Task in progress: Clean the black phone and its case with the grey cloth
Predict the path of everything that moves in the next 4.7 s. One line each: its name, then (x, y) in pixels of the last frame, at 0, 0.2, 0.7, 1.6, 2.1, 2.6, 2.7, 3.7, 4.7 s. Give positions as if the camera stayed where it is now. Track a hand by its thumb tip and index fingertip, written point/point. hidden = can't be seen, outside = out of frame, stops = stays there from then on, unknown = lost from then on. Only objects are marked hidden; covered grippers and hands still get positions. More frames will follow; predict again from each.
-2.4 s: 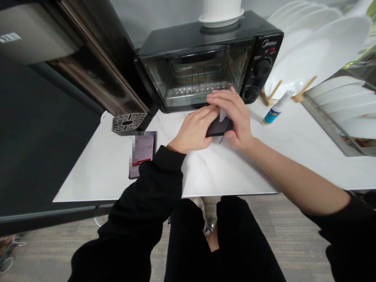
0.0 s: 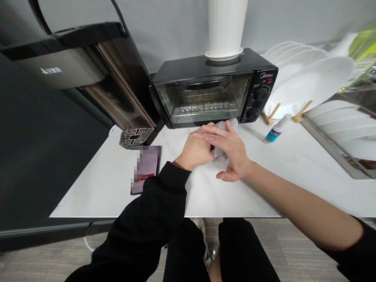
black translucent phone case: (212, 147) (219, 147) (218, 145) (218, 146) (218, 144) (215, 141) (214, 140) (220, 147) (222, 150)
grey cloth: (222, 145) (228, 138) (226, 133) (228, 136) (227, 135) (224, 138) (224, 142) (226, 138) (228, 142)
left hand: (217, 146)/(223, 131) (216, 149)/(224, 135) (215, 147)/(222, 132) (214, 147)/(223, 132) (213, 145)/(221, 132) (210, 144)/(217, 129) (210, 143)/(217, 129) (217, 146)/(222, 135) (217, 148)/(225, 139)
right hand: (217, 181)/(207, 138) (227, 157)/(220, 115) (227, 158)/(218, 116) (230, 153)/(215, 119) (228, 154)/(214, 122) (224, 158)/(212, 125) (220, 164)/(208, 129) (233, 149)/(214, 121) (235, 124)/(220, 109)

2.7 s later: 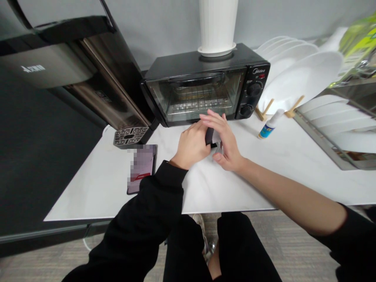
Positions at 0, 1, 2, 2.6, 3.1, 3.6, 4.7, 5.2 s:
black translucent phone case: (209, 137) (215, 144) (217, 147) (214, 146) stops
grey cloth: (217, 139) (219, 135) (222, 139) (218, 139) (219, 141) (223, 141) (221, 145) (219, 148)
left hand: (205, 140)/(212, 126) (212, 143)/(217, 132) (212, 145)/(220, 135) (209, 143)/(216, 136) (210, 144)/(214, 138) (211, 146)/(216, 138) (209, 148)/(217, 136) (210, 146)/(219, 133)
right hand: (214, 161)/(201, 126) (226, 146)/(207, 118) (229, 121)/(213, 106) (227, 126)/(206, 113) (225, 127)/(200, 132) (232, 125)/(203, 128) (227, 138)/(199, 127) (226, 141)/(202, 120)

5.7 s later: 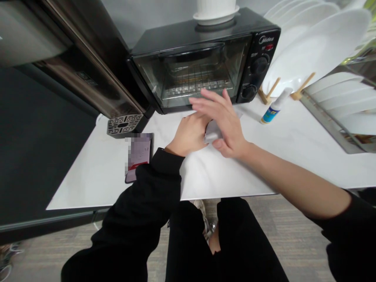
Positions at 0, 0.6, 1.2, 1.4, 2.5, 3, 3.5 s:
black translucent phone case: (207, 128) (208, 135) (209, 137) (209, 132) (212, 137) (210, 141) (209, 146)
grey cloth: (213, 132) (215, 136) (220, 127) (218, 136) (225, 129) (219, 143) (233, 124)
left hand: (211, 134)/(218, 119) (213, 136)/(220, 121) (212, 135)/(218, 124) (211, 136)/(217, 125) (212, 139)/(216, 128) (215, 139)/(218, 131) (229, 129)/(234, 124)
right hand: (218, 142)/(191, 106) (221, 141)/(196, 109) (220, 143)/(199, 106) (215, 150)/(194, 115) (211, 154)/(198, 122) (209, 154)/(197, 130) (248, 102)/(219, 114)

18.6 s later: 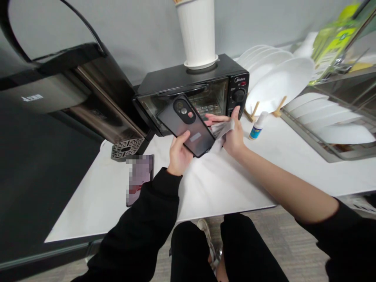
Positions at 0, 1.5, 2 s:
black translucent phone case: (187, 126) (206, 150) (202, 164)
grey cloth: (222, 132) (221, 142) (216, 149)
left hand: (190, 128)/(197, 119) (221, 152)/(215, 159) (221, 148)/(215, 157)
right hand: (240, 107)/(207, 120) (227, 116)/(197, 126) (220, 126)/(197, 120)

